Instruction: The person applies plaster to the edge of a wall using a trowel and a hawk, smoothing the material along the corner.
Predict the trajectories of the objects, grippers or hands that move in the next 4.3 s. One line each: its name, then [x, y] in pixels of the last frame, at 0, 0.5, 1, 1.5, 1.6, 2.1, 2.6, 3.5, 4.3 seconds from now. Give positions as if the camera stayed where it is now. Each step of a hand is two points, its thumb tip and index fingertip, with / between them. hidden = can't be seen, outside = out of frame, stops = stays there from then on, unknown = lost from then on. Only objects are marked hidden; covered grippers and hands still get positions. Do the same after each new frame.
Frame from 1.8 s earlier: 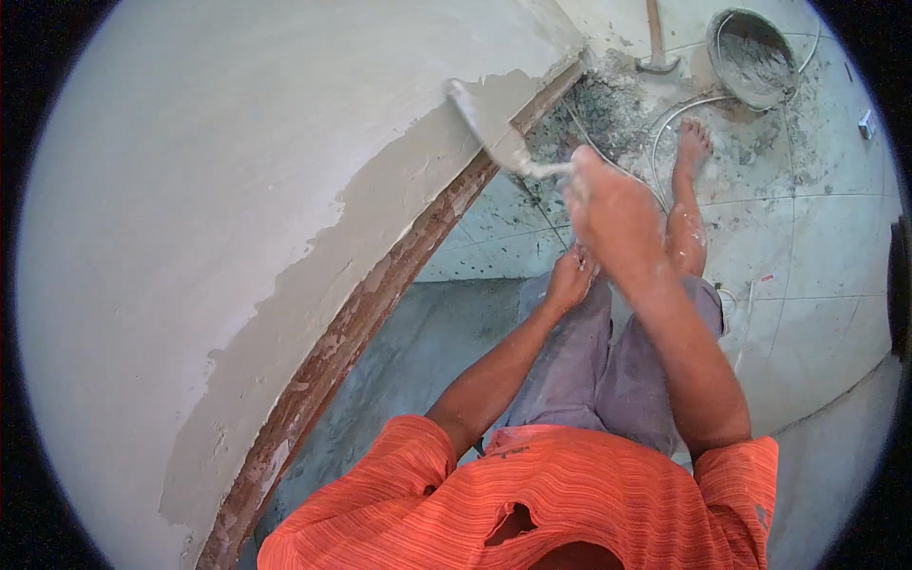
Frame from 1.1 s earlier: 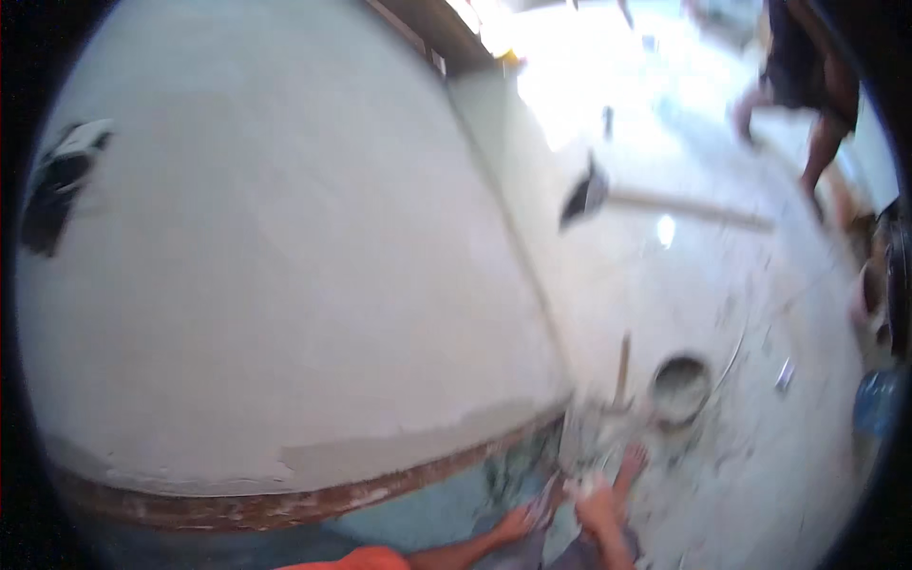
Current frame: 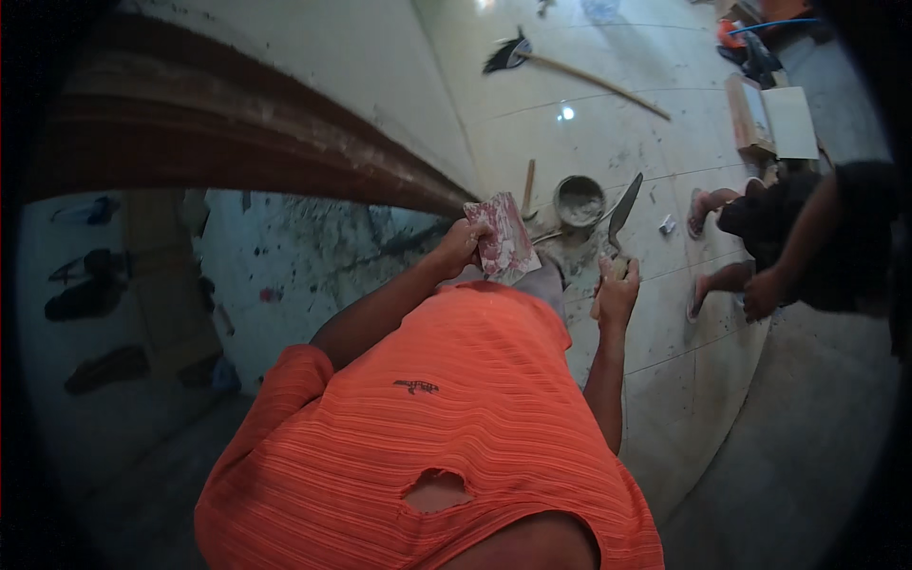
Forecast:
pointed steel trowel with wooden handle: [620, 218] [511, 235] [491, 233] [477, 224] [479, 224] [483, 221] [476, 222] stops
red plaster-stained flat hawk: [502, 237] [427, 285] [396, 296] [383, 292] [386, 292] [382, 274] [380, 285] [381, 276] [384, 264]
left hand: [491, 231]/[496, 237] [410, 281]/[419, 283] [383, 291]/[391, 292] [372, 286]/[377, 289] [374, 286]/[379, 287] [372, 271]/[380, 276] [367, 281]/[374, 287] [368, 271]/[374, 274] [374, 259]/[379, 261]
right hand: [602, 260]/[618, 259] [523, 263]/[529, 265] [488, 245]/[485, 250] [472, 236]/[468, 240] [474, 235]/[469, 239] [483, 230]/[477, 239] [476, 234]/[471, 240] [473, 232]/[469, 238] [471, 244]/[466, 248]

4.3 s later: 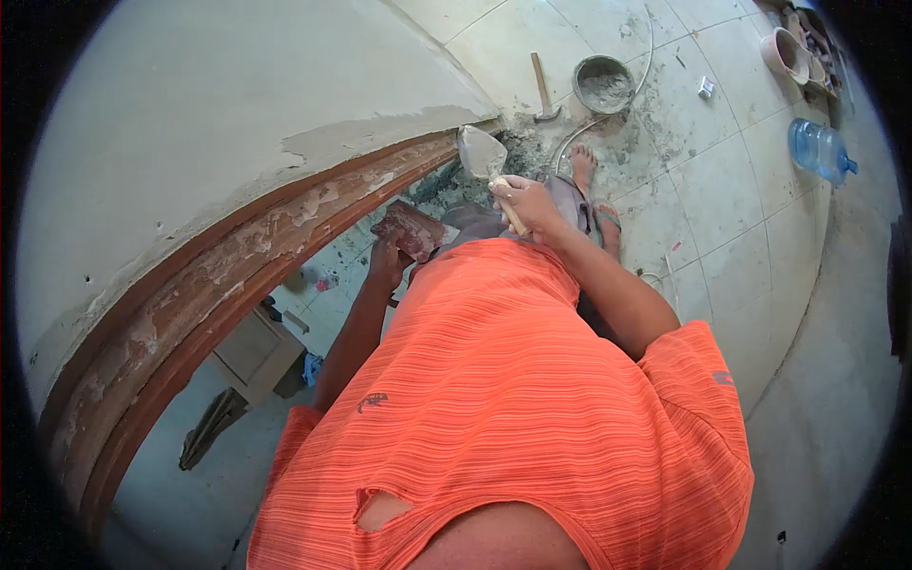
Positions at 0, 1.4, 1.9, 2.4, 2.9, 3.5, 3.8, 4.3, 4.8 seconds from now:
pointed steel trowel with wooden handle: [484, 160] [647, 132] [636, 96] [613, 79] [552, 39] [514, 49] [514, 49] [508, 41] [507, 38]
red plaster-stained flat hawk: [413, 231] [566, 163] [550, 175] [569, 181] [566, 181] [695, 189] [685, 191] stops
left hand: [400, 232]/[407, 230] [533, 154]/[555, 131] [522, 172]/[535, 151] [545, 188]/[551, 179] [557, 214]/[563, 199] [691, 218]/[693, 213] [685, 221]/[680, 214] [677, 219]/[679, 215] [679, 214]/[675, 207]
right hand: [494, 186]/[491, 189] [688, 156]/[682, 142] [687, 143]/[679, 116] [667, 129]/[659, 101] [605, 58]/[595, 40] [565, 59]/[567, 55] [560, 55]/[563, 49] [548, 44]/[554, 43] [549, 39]/[557, 39]

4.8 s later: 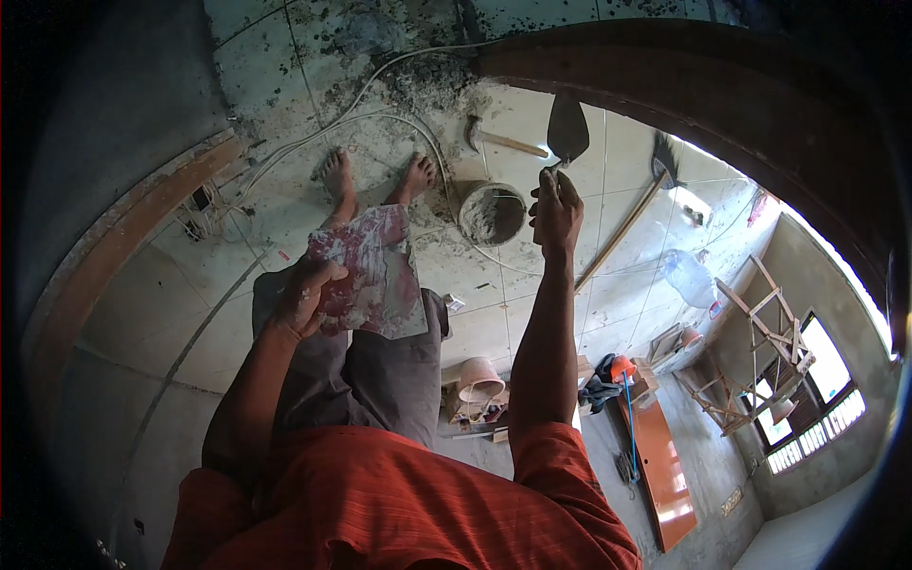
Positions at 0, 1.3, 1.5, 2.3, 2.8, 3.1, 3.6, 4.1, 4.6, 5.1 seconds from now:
pointed steel trowel with wooden handle: [567, 137] [616, 163] [631, 172] [687, 210] [732, 247] [759, 279] [708, 427] [575, 466] [545, 403] [575, 396]
red plaster-stained flat hawk: [366, 272] [382, 270] [386, 272] [395, 272] [396, 269] [402, 268] [405, 350] [437, 472] [503, 552] [522, 445]
left hand: [336, 269]/[342, 260] [353, 260]/[359, 251] [357, 263]/[369, 239] [363, 262]/[373, 243] [369, 262]/[383, 236] [372, 262]/[379, 207] [370, 342]/[396, 320] [410, 490]/[455, 456] outside/[509, 552] [475, 496]/[503, 429]
right hand: [548, 174]/[543, 179] [592, 213]/[590, 210] [605, 225]/[600, 221] [654, 278]/[647, 264] [691, 321]/[684, 298] [709, 357]/[706, 327] [630, 475]/[646, 446] [528, 490]/[518, 457] [515, 440]/[517, 413] [538, 430]/[515, 414]

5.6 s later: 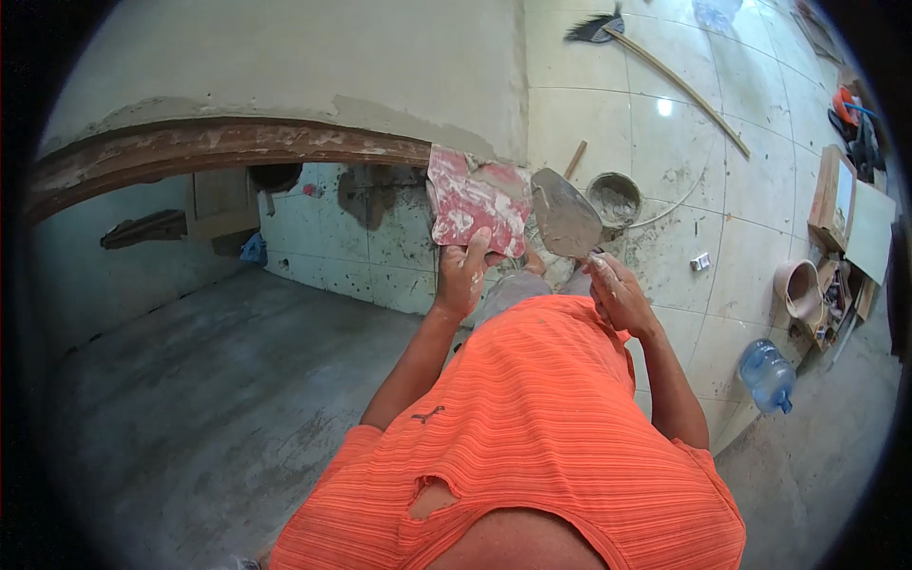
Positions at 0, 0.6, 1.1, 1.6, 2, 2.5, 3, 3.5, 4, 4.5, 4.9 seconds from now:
pointed steel trowel with wooden handle: [569, 222] [541, 197] [549, 199] [513, 183] [499, 182] [497, 178] [498, 173] [472, 164] [466, 171] [486, 175] [457, 176]
red plaster-stained flat hawk: [477, 202] [502, 197] [509, 260] [511, 267] [508, 277] [522, 268] [520, 265] [518, 261] [515, 273] [522, 267] [512, 260]
left hand: [483, 233]/[488, 217] [502, 232]/[493, 186] [498, 258]/[484, 281] [511, 275]/[500, 278] [513, 278]/[501, 286] [516, 274]/[512, 266] [514, 276]/[509, 263] [512, 275]/[508, 260] [508, 281]/[503, 273] [517, 273]/[515, 267] [514, 269]/[507, 273]
right hand: [600, 260]/[590, 272] [566, 246]/[543, 254] [562, 233]/[555, 234] [524, 205]/[526, 204] [513, 203]/[519, 201] [503, 204]/[514, 197] [500, 200]/[512, 194] [483, 194]/[495, 182] [477, 203]/[489, 192] [494, 203]/[506, 193] [484, 208]/[493, 195]

